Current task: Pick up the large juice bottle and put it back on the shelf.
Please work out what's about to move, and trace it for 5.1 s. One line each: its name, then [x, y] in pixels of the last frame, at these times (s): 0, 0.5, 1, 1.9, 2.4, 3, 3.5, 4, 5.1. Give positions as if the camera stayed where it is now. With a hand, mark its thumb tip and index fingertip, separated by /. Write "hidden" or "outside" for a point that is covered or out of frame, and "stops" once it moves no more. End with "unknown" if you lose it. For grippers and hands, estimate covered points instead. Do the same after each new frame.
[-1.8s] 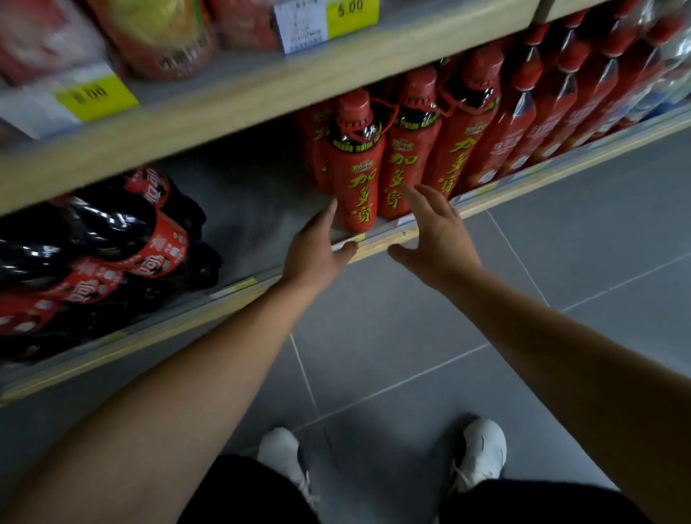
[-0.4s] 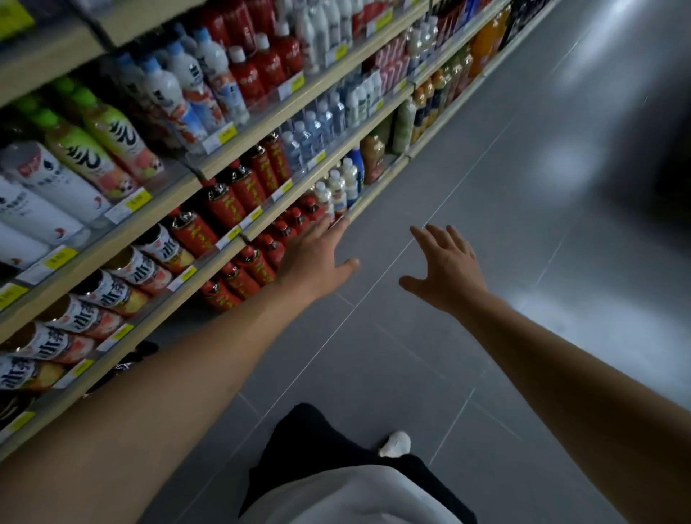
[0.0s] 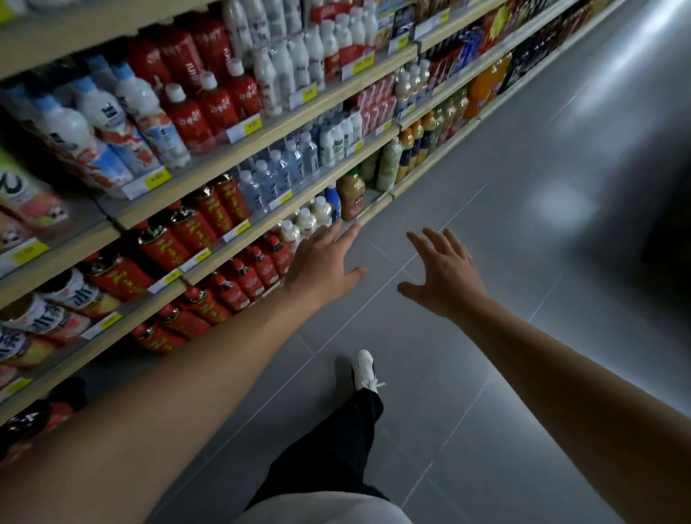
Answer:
large peach juice bottle with green cap: [352, 192] [352, 192] [352, 192] [352, 192] [350, 190] [350, 184] [361, 175] stops
left hand: [365, 266]/[354, 220] [423, 147]/[411, 117] [437, 121]/[409, 114] [384, 199]/[366, 195] [361, 196]/[344, 190] [363, 197]/[342, 186] [373, 196]/[349, 180] [368, 201]/[342, 188] [369, 199]/[341, 190]
right hand: [398, 281]/[413, 223] [446, 148]/[453, 106] [458, 120]/[444, 94] [396, 194]/[383, 179] [358, 196]/[349, 170] [362, 189]/[353, 166] [367, 168]/[368, 161] [366, 174]/[368, 158] [359, 178]/[363, 154]

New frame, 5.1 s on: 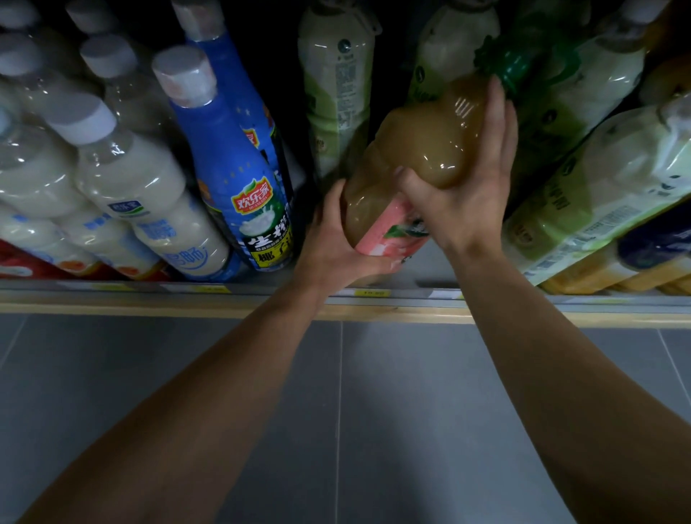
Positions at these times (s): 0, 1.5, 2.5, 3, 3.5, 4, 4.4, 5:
large peach juice bottle with green cap: [423, 171] hidden hidden hidden hidden outside outside outside

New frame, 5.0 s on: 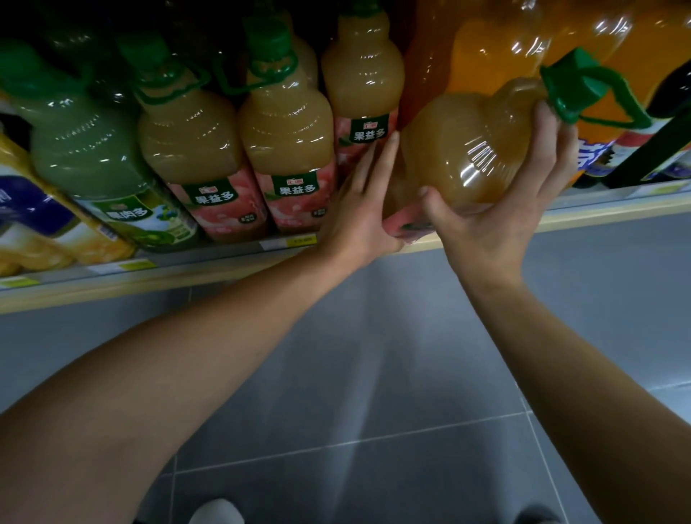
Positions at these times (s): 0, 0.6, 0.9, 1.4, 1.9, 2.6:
large peach juice bottle with green cap: [470, 153] [447, 147] [437, 135] [407, 153] [412, 156] [388, 130]
left hand: [421, 236]/[388, 133] [414, 197]/[384, 96] [417, 193]/[379, 87] [390, 208]/[363, 121] [380, 207]/[379, 118] [375, 158]/[345, 92]
right hand: [425, 187]/[530, 121] [404, 176]/[502, 99] [402, 170]/[493, 97] [391, 198]/[432, 126] [434, 195]/[465, 135] [411, 148]/[424, 74]

